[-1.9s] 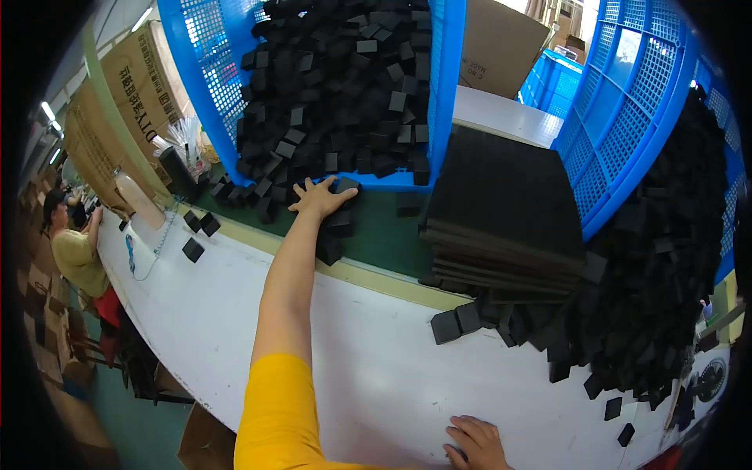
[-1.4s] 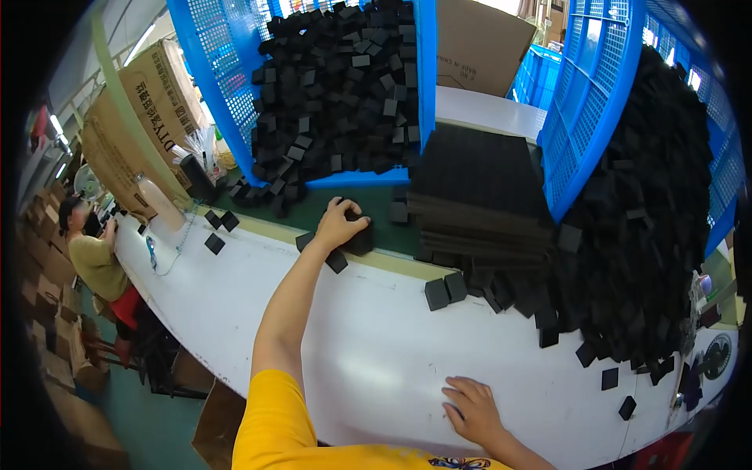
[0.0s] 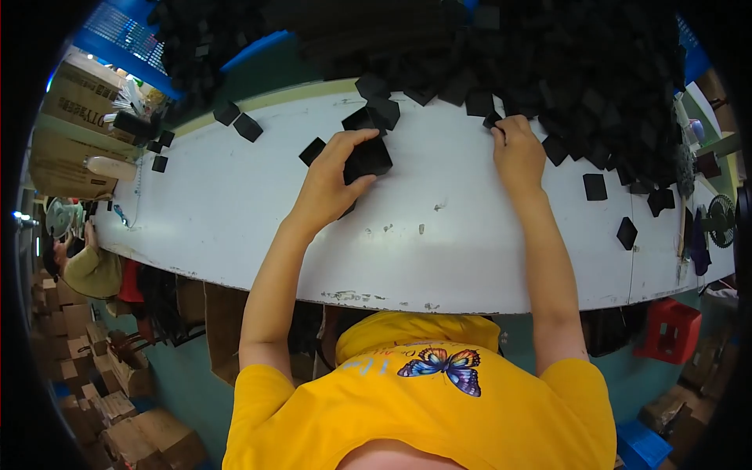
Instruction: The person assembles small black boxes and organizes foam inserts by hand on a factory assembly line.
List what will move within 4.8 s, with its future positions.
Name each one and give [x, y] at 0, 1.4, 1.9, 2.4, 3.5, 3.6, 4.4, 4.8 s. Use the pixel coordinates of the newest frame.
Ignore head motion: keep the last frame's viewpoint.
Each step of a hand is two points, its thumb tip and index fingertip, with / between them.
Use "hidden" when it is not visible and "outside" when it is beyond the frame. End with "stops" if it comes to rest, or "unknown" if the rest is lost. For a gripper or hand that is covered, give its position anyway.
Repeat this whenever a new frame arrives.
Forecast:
small black box base: [369, 156] [456, 235] [458, 239] [456, 245] hidden hidden hidden hidden
small black box base: [345, 207] [332, 209] [332, 209] [332, 209] [451, 235] stops
small black box base: [360, 121] [352, 143] stops
small black box lid: hidden [598, 181] [464, 231] [461, 239] hidden hidden hidden hidden
black foam insert: [493, 121] [459, 234] hidden hidden hidden hidden hidden hidden
black foam insert: hidden hidden hidden hidden hidden [491, 103] [464, 209] [450, 227]
left hand: [370, 181]/[373, 133] [451, 255]/[449, 244] [452, 260]/[446, 200] [447, 257]/[466, 220] [449, 257]/[446, 217] [452, 258]/[454, 216] [452, 255]/[432, 192] [445, 255]/[436, 198]
right hand: [495, 132]/[500, 128] [565, 191]/[578, 183] [472, 253]/[466, 226] [466, 258]/[459, 237] [480, 108]/[481, 103] [481, 111]/[482, 109] [477, 224]/[484, 201] [459, 266]/[449, 245]

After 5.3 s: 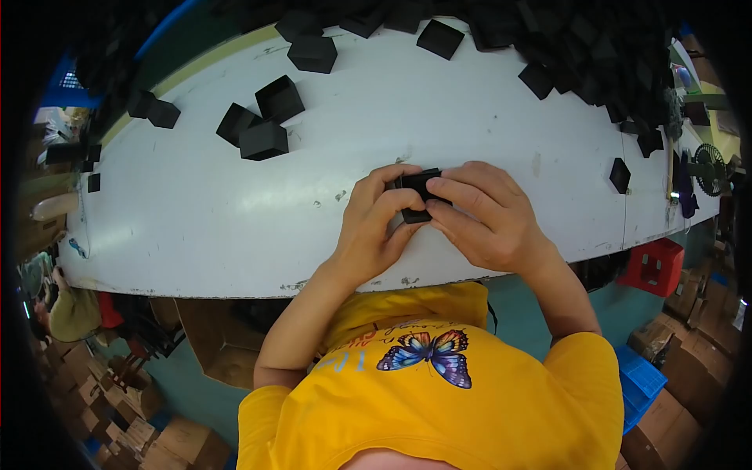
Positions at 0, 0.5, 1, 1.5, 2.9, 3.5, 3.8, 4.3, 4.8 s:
small black box base: [263, 141] [263, 141] [263, 141] [263, 141] [263, 141] [263, 139] [270, 143] [448, 173] [430, 192]
small black box lid: [536, 80] [536, 80] [524, 91] [427, 163] [422, 192] [422, 189] [426, 192] hidden hidden
black foam insert: hidden hidden hidden hidden hidden hidden hidden [403, 20] [470, 215]
left hand: [423, 220]/[418, 201] [419, 220]/[414, 210] [425, 219]/[422, 193] [420, 219]/[386, 140] [408, 217]/[398, 137] [273, 159]/[261, 129] [288, 155]/[259, 144] [447, 210]/[487, 151] [447, 224]/[439, 124]
right hand: [446, 222]/[441, 204] [454, 212]/[460, 199] [523, 101]/[527, 88] [410, 135]/[408, 151] [416, 222]/[389, 194] [416, 222]/[394, 194] [470, 83]/[468, 61] [404, 19]/[407, 8] [507, 236]/[501, 223]

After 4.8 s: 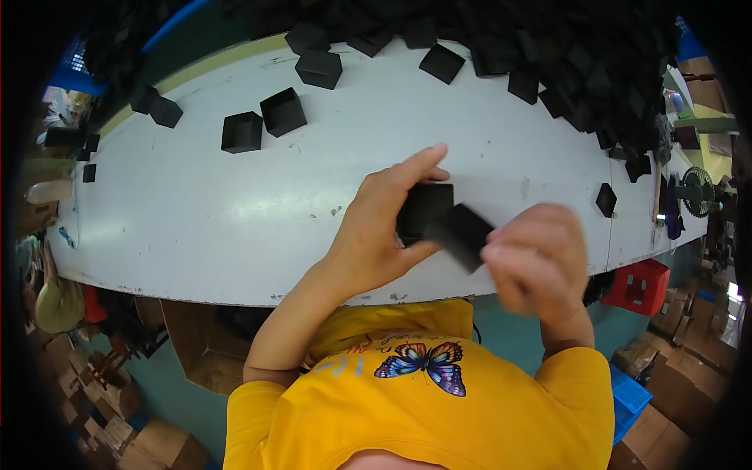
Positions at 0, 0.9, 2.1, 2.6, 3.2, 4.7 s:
small black box base: [424, 213] [427, 214] [427, 212] [420, 219] [448, 216] hidden
small black box base: [145, 100] [145, 100] [145, 100] [145, 100] [145, 100] [166, 84]
black foam insert: [463, 236] [432, 211] [434, 215] hidden hidden hidden
small black box lid: [442, 63] [442, 63] [455, 174] [430, 204] [454, 205] hidden
left hand: [439, 243]/[439, 150] [433, 239]/[413, 215] [437, 243]/[392, 169] [430, 239]/[408, 166] [444, 248]/[449, 203] [173, 73]/[167, 70]
right hand: [496, 257]/[491, 245] [454, 259]/[448, 237] [451, 138]/[435, 154] [426, 188]/[421, 182] [459, 168]/[432, 136] [396, 213]/[387, 204]

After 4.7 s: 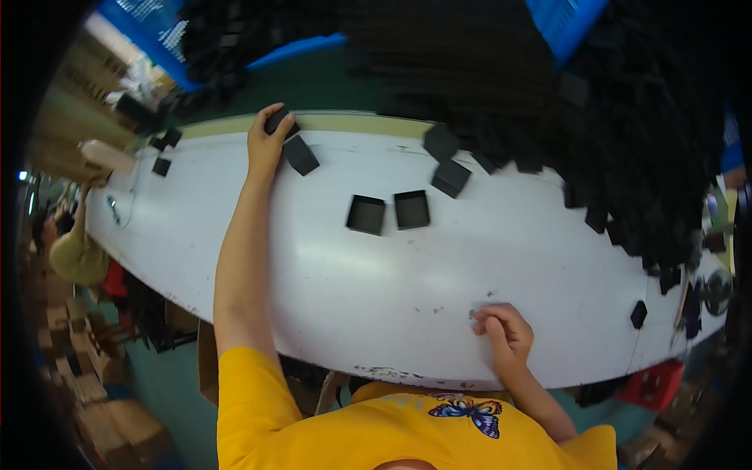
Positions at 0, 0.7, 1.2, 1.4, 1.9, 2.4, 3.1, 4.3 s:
small black box base: [280, 122] [487, 304] [490, 315] [494, 319] [493, 325] [490, 320] [499, 321] [498, 320]
black foam insert: hidden [527, 160] [528, 268] [502, 310] [500, 323] stops
left hand: [292, 116]/[283, 107] [476, 335]/[494, 330] [478, 337]/[483, 282] [479, 335]/[495, 281] [481, 336]/[493, 310] [480, 331]/[490, 296] [480, 332]/[492, 312] [485, 334]/[494, 304]
right hand: [490, 322]/[485, 314] [519, 168]/[539, 154] [544, 271]/[540, 256] [517, 303]/[509, 297] [510, 311]/[506, 307] [506, 326]/[511, 317] [504, 306]/[505, 304] [589, 251]/[591, 236]

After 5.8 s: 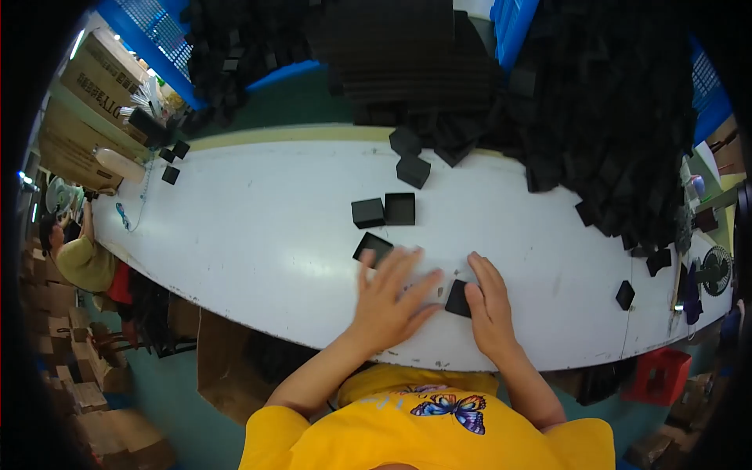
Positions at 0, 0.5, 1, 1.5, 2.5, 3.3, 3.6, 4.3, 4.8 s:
stack of black foam sheets: [388, 29] [388, 29] [392, 21] [371, 3] [339, 177] [532, 231] [519, 230] [507, 222] [512, 225]
left hand: [431, 302]/[435, 267] [351, 177]/[337, 146] outside/[347, 19] outside [304, 197]/[290, 88] [525, 255]/[591, 208] [512, 252]/[570, 200] [482, 238]/[471, 133] [479, 240]/[479, 158]
right hand: [470, 284]/[474, 259] [506, 92]/[500, 80] outside/[453, 2] outside [368, 188]/[379, 82] [549, 281]/[595, 224] [539, 277]/[572, 218] [542, 275]/[564, 243] [553, 271]/[577, 234]

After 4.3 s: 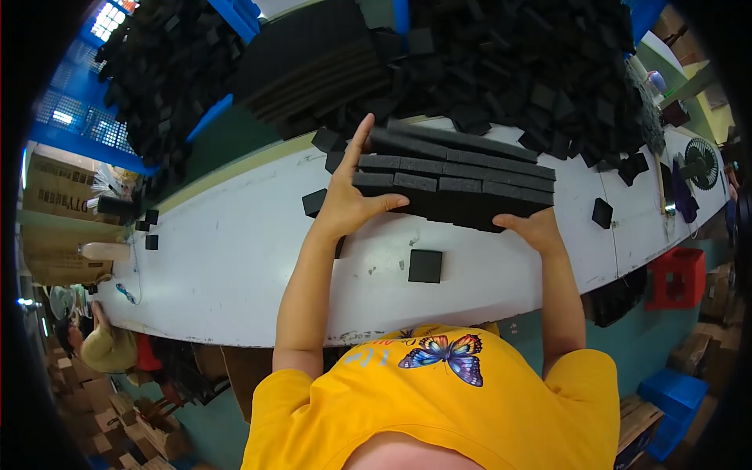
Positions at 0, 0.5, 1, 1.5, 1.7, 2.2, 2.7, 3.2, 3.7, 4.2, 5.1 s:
stack of black foam sheets: [444, 182] [453, 182] [459, 186] [455, 188] [458, 195] [451, 204] [434, 212] [436, 221] [440, 227] [444, 204] [430, 215]
narrow stack of black foam strips: hidden hidden hidden hidden hidden [504, 202] [523, 212] [553, 195] [552, 165] hidden hidden
left hand: [409, 211]/[369, 118] [408, 213]/[386, 137] [426, 219]/[382, 134] [415, 210]/[390, 170] [421, 192]/[395, 161] [417, 175]/[401, 179] [425, 187]/[402, 183] [432, 196]/[406, 185] [437, 200]/[412, 186] [412, 175]/[399, 180] [391, 180]/[399, 177]
right hand: [492, 223]/[511, 183] [501, 216]/[519, 171] [497, 223]/[513, 184] [503, 218]/[515, 180] [513, 196]/[512, 167] [503, 185]/[497, 180] [525, 192]/[518, 188] [548, 192]/[542, 160] [552, 148]/[543, 140] [459, 181]/[457, 171] [430, 192]/[460, 163]

